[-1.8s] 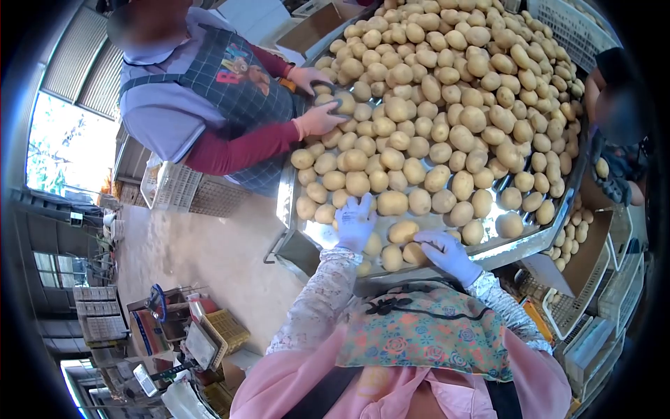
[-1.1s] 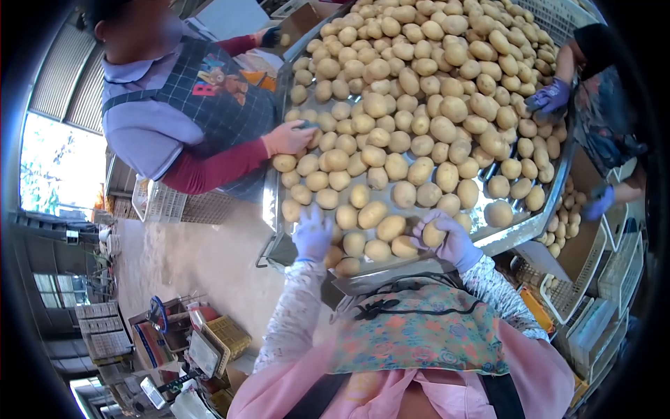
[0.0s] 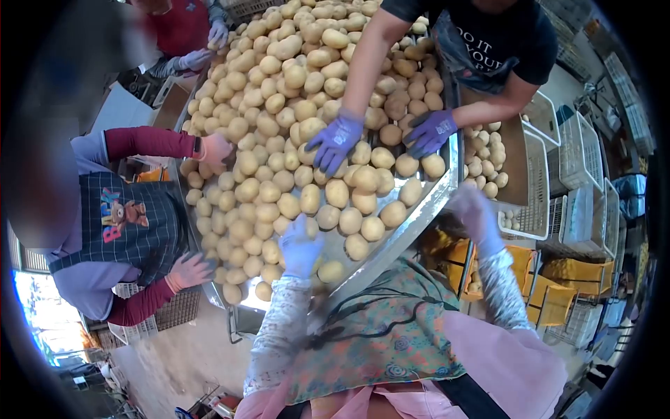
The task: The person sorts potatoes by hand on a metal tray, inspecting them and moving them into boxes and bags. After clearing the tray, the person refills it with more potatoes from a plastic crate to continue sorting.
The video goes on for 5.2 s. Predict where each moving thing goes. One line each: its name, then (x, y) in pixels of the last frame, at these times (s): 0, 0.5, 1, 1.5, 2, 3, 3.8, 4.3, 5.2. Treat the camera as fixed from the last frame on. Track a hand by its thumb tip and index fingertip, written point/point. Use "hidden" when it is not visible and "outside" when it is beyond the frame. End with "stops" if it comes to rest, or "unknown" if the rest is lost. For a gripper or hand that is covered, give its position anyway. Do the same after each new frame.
yellow potato: hidden hidden hidden (351, 258) (442, 206) hidden hidden hidden hidden
left hand: (319, 235)/(301, 212) (297, 309)/(287, 286) (293, 302)/(277, 286) (291, 251)/(275, 232) (318, 255)/(300, 234) (309, 297)/(291, 274) (324, 197)/(305, 180) (302, 305)/(283, 285) (277, 203)/(261, 190)
right hand: (472, 192)/(461, 183) (478, 265)/(473, 245) (347, 269)/(329, 253) (351, 261)/(342, 254) (437, 207)/(434, 193) (329, 222)/(324, 210) (492, 156)/(505, 143) (347, 217)/(340, 198) (389, 225)/(383, 208)

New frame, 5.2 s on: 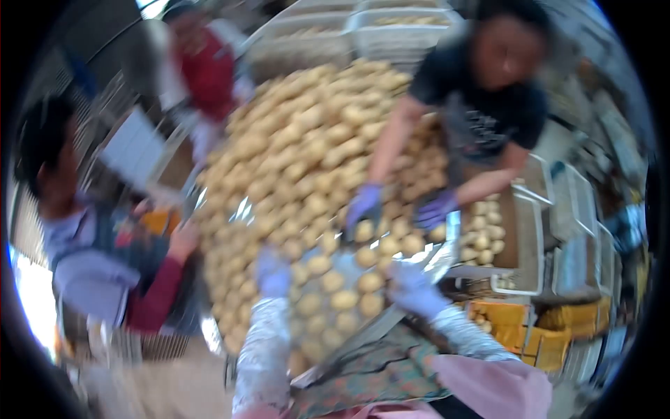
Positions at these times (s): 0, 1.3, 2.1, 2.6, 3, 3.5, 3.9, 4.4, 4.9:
yellow potato: hidden hidden hidden hidden (372, 278) (422, 301) hidden hidden hidden
left hand: (287, 263)/(273, 249) (317, 341)/(307, 320) (269, 358)/(245, 345) (295, 353)/(279, 336) (313, 302)/(300, 282) (346, 333)/(338, 308) (304, 319)/(283, 307) (274, 333)/(252, 323) (334, 312)/(315, 292)
right hand: (393, 288)/(389, 273) (363, 322)/(346, 304) (346, 334)/(327, 323) (366, 333)/(353, 326) (371, 301)/(361, 274) (412, 312)/(407, 295) (406, 304)/(398, 284) (322, 353)/(298, 342) (367, 276)/(361, 257)

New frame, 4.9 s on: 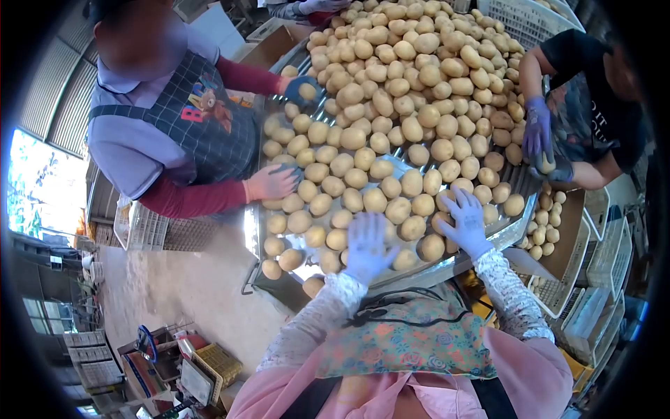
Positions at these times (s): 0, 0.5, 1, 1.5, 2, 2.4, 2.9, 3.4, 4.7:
yellow potato: hidden (436, 225) (530, 225) hidden hidden hidden hidden hidden hidden
yellow potato: hidden hidden hidden hidden (415, 229) (415, 261) (512, 302) hidden hidden
left hand: (394, 245)/(384, 217) (360, 268)/(346, 244) (335, 230)/(315, 211) (320, 290)/(308, 264) (344, 260)/(341, 242) (357, 213)/(341, 193) (358, 245)/(350, 220) (349, 273)/(341, 246) (374, 265)/(372, 240)
right hand: (442, 219)/(444, 197) (429, 206)/(441, 175) (540, 215)/(533, 206) (408, 266)/(398, 238) (420, 244)/(414, 237) (415, 255)/(411, 244) (505, 304)/(502, 292) (409, 269)/(404, 238) (415, 186)/(414, 165)

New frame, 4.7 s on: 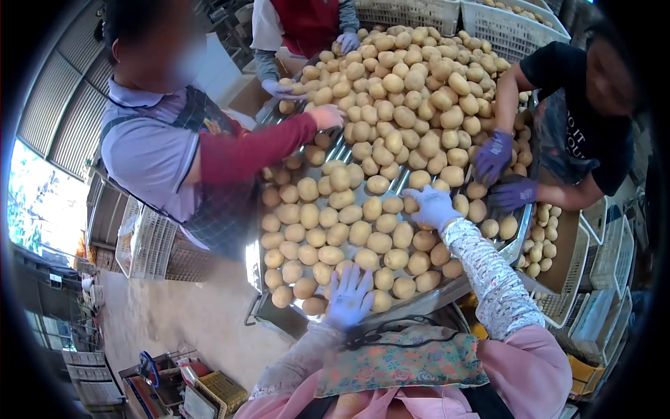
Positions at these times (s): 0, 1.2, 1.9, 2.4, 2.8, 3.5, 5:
left hand: (372, 295)/(370, 271) (359, 272)/(333, 258) (338, 300)/(322, 275) (339, 310)/(330, 287) (348, 295)/(334, 273) (355, 315)/(354, 293) (395, 244)/(394, 225)
right hand: (410, 216)/(408, 197) (475, 302)/(475, 281) (385, 306)/(370, 297) (394, 298)/(382, 275) (373, 314)/(359, 308) (393, 286)/(383, 265) (471, 271)/(478, 251)

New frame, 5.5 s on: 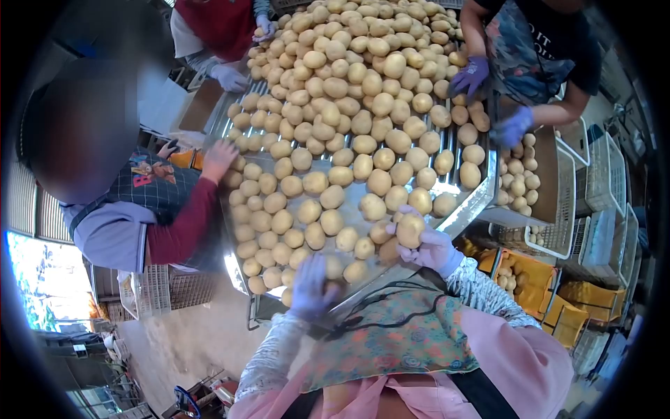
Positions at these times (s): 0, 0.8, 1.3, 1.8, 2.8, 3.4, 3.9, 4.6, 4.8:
yellow potato: hidden hidden hidden hidden hidden hidden hidden (402, 228) (529, 171)
left hand: (338, 285)/(324, 258) (317, 296)/(306, 273) (321, 277)/(304, 254) (331, 301)/(316, 278) (296, 261)/(277, 246) (358, 228)/(340, 212) (299, 256)/(276, 244) (321, 272)/(302, 251) (300, 250)/(272, 240)
right hand: (425, 232)/(400, 210) (388, 261)/(367, 241) (387, 253)/(376, 239) (387, 253)/(370, 235) (346, 281)/(323, 269) (400, 242)/(396, 218) (510, 194)/(523, 174) (395, 245)/(395, 214) (519, 176)/(537, 165)

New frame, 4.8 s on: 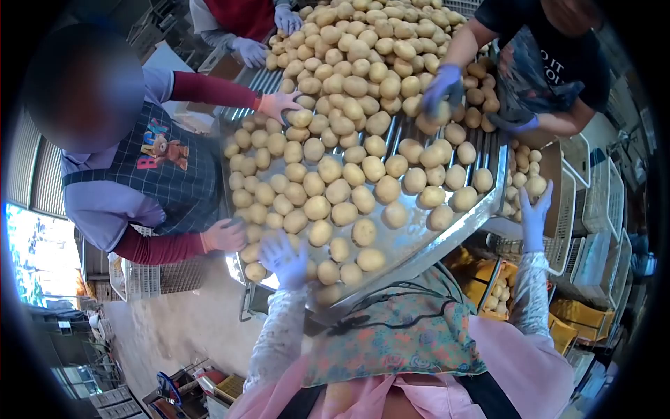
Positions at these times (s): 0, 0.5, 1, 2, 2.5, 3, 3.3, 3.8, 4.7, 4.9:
yellow potato: hidden hidden hidden hidden hidden hidden hidden (382, 147) (563, 183) hidden
left hand: (304, 244)/(276, 232) (344, 291)/(338, 268) (368, 267)/(359, 240) (313, 202)/(347, 181) (418, 260)/(416, 264) (313, 294)/(306, 275) (337, 240)/(311, 224) (353, 276)/(335, 252) (347, 272)/(329, 246) (303, 286)/(281, 266)
right hand: (526, 190)/(544, 181) (400, 244)/(388, 215) (386, 249)/(378, 222) (352, 291)/(368, 283) (416, 191)/(392, 192) (378, 272)/(362, 258) (375, 253)/(364, 242) (344, 172)/(349, 156) (560, 176)/(568, 171) (527, 183)/(542, 169)

